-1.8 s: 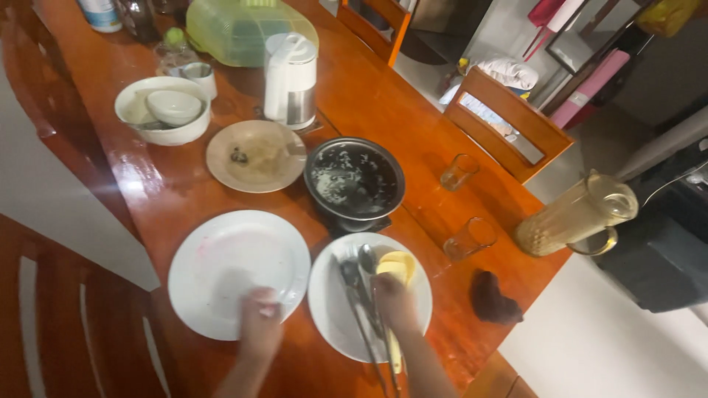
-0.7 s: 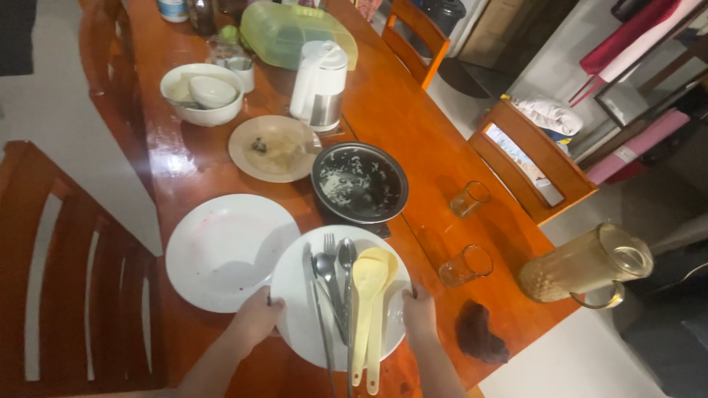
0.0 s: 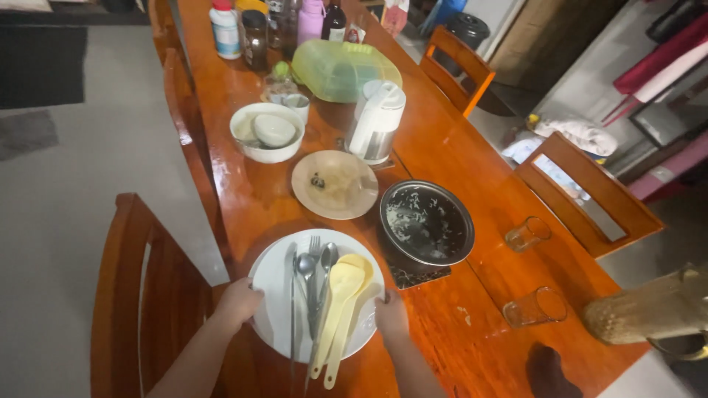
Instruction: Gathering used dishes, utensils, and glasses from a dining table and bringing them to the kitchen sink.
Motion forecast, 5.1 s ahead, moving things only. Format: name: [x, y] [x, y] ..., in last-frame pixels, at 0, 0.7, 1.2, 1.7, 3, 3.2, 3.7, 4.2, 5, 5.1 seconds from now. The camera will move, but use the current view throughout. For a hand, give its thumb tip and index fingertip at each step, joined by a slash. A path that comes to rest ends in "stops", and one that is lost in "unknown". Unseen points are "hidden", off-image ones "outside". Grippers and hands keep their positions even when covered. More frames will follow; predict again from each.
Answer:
white dinner plate: [316, 295] [310, 295] [309, 277] stops
small white bowl: [273, 129] [273, 129] [273, 129] [273, 129] [273, 129] [273, 129] [277, 127] [284, 138] [284, 144] [282, 156]
left hand: [261, 293]/[259, 288] [261, 290]/[246, 273] [255, 278]/[246, 260] [226, 273]/[216, 250] [97, 113]/[110, 105] [156, 95]/[164, 89] [245, 97]/[253, 93] [266, 110]/[278, 108] [270, 124]/[285, 129] [267, 132]/[283, 135]
right hand: [376, 298]/[379, 292] [370, 312]/[374, 308] [369, 312]/[381, 305] [347, 279]/[354, 264] [232, 127]/[240, 128] [267, 126]/[272, 123] [266, 136]/[270, 134] [281, 136]/[293, 141] [270, 143]/[283, 150] [264, 157]/[276, 161]

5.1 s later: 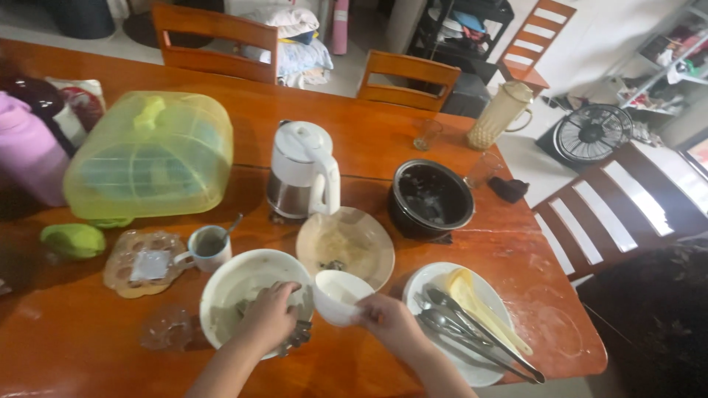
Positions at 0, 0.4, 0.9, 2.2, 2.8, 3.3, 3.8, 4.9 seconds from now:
small white bowl: [342, 297] [357, 326] [348, 320] [354, 321] stops
bunch of metal spoons and forks: [293, 333] [293, 333] [275, 320] [277, 294] [289, 298] [445, 306] [448, 309] [453, 316]
left hand: [294, 305]/[298, 285] [302, 317]/[311, 298] [299, 318]/[303, 288] [230, 279]/[228, 267] [275, 300]/[272, 284] [400, 303]/[402, 292] [427, 328]/[418, 292] [237, 293]/[225, 264]
right hand: [355, 320]/[359, 306] [370, 357]/[371, 347] [361, 355]/[359, 343] [289, 313]/[296, 315] [306, 317]/[311, 313] [465, 324]/[461, 320] [470, 322]/[467, 319] [315, 295]/[318, 272]

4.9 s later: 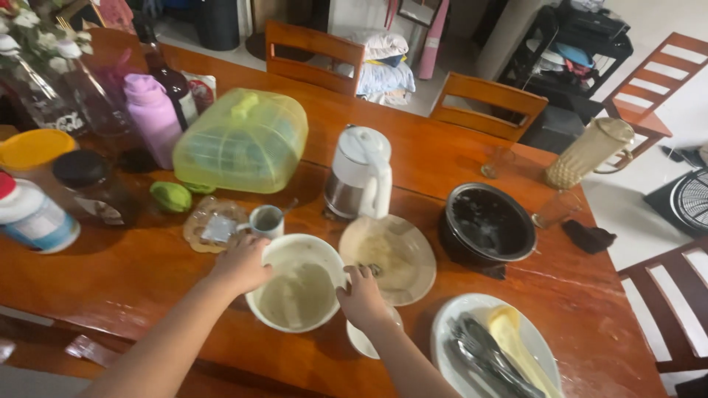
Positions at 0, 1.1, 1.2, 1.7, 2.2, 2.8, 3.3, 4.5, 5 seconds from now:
small white bowl: [371, 334] [378, 308] [380, 289] [303, 298] [302, 299] [291, 279] stops
clear glass cup: hidden [229, 244] [237, 238] [270, 267] [297, 285] [295, 278] [294, 277] [294, 277] hidden
white mug: [267, 222] [267, 222] [267, 222] [267, 222] [267, 222] [267, 222] [269, 223] [274, 220] [313, 281]
metal spoon: [289, 208] [289, 208] [289, 208] [289, 208] [289, 208] [289, 208] [278, 210] [328, 214] [359, 248]
left hand: [272, 267]/[268, 240] [235, 269]/[234, 231] [243, 265]/[241, 225] [272, 290]/[280, 246] [287, 312]/[299, 267] [295, 297]/[298, 247] [265, 246]/[260, 202] [265, 237]/[265, 226] [300, 295]/[305, 279]
right hand: [340, 289]/[349, 269] [404, 294]/[400, 281] [409, 278]/[404, 264] [330, 288]/[332, 284] [325, 293]/[327, 292] [309, 257]/[309, 241] [290, 219]/[289, 198] [353, 228]/[351, 220] [381, 264]/[378, 257]

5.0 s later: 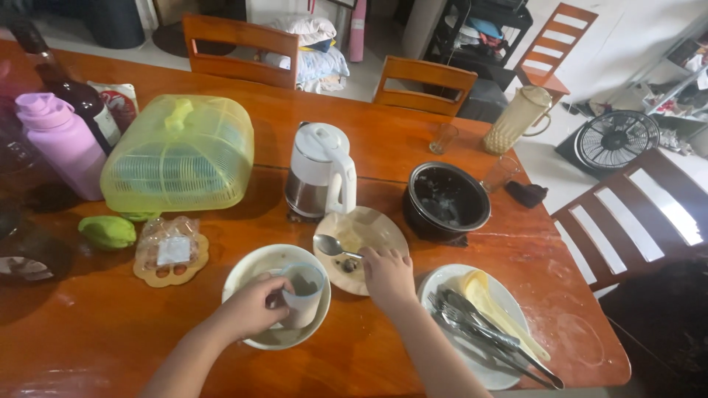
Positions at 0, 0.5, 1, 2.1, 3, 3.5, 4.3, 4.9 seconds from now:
metal spoon: [341, 250] [342, 272] [327, 280] [318, 261] [323, 268] [336, 264] [478, 314] hidden
left hand: [290, 312]/[292, 294] [314, 318]/[295, 293] [311, 308]/[293, 292] [309, 292]/[291, 273] [313, 284]/[301, 261] [329, 283]/[312, 260] [465, 334]/[455, 308] [483, 341]/[471, 306]
right hand: [366, 262]/[361, 255] [364, 284]/[361, 277] [351, 294]/[349, 290] [318, 282]/[319, 285] [331, 289]/[331, 289] [352, 287]/[350, 289] [497, 332]/[495, 333] [524, 340]/[518, 323]

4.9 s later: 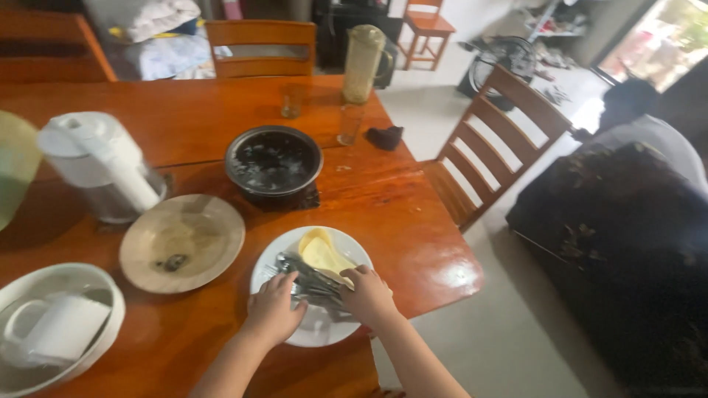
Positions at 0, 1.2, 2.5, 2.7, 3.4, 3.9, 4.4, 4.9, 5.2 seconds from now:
clear drinking glass: [350, 125] [350, 125] [350, 125] [350, 125] [349, 127] [350, 138] stops
greenish drinking glass: [292, 101] [292, 101] [292, 101] [292, 101] [292, 101] [292, 101] [292, 101] [288, 106] [294, 116]
left hand: [306, 305]/[294, 273] [457, 212]/[436, 193] [376, 102]/[351, 97] [381, 102]/[357, 99] [385, 138]/[360, 137] [370, 142]/[339, 128] [360, 137]/[338, 119] [357, 139]/[340, 127] [358, 138]/[340, 126]
right hand: [344, 292]/[342, 277] [530, 218]/[517, 211] [396, 83]/[386, 80] [392, 77]/[382, 74] [357, 139]/[337, 117] [356, 140]/[334, 120] [361, 135]/[326, 117] [295, 115]/[275, 92] [297, 117]/[283, 105]

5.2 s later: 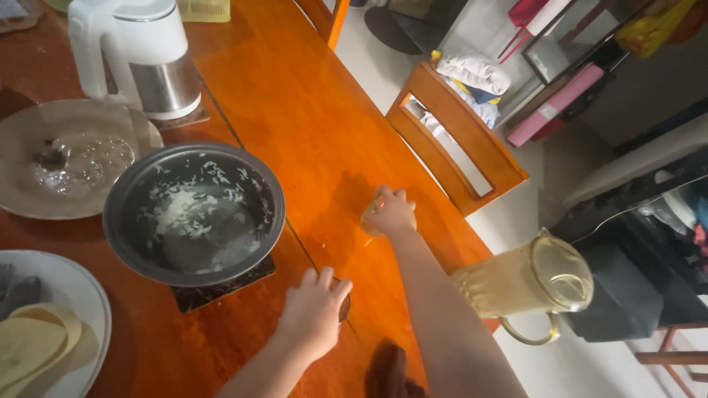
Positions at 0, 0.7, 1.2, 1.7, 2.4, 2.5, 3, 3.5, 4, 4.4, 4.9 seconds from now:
clear drinking glass: [334, 302] [312, 321] outside hidden hidden hidden outside outside outside outside outside
greenish drinking glass: [376, 216] [382, 312] outside outside outside outside outside outside outside outside outside
left hand: [336, 327]/[347, 285] [320, 341]/[323, 299] outside unknown
right hand: [370, 219]/[378, 194] [373, 328]/[387, 282] outside unknown

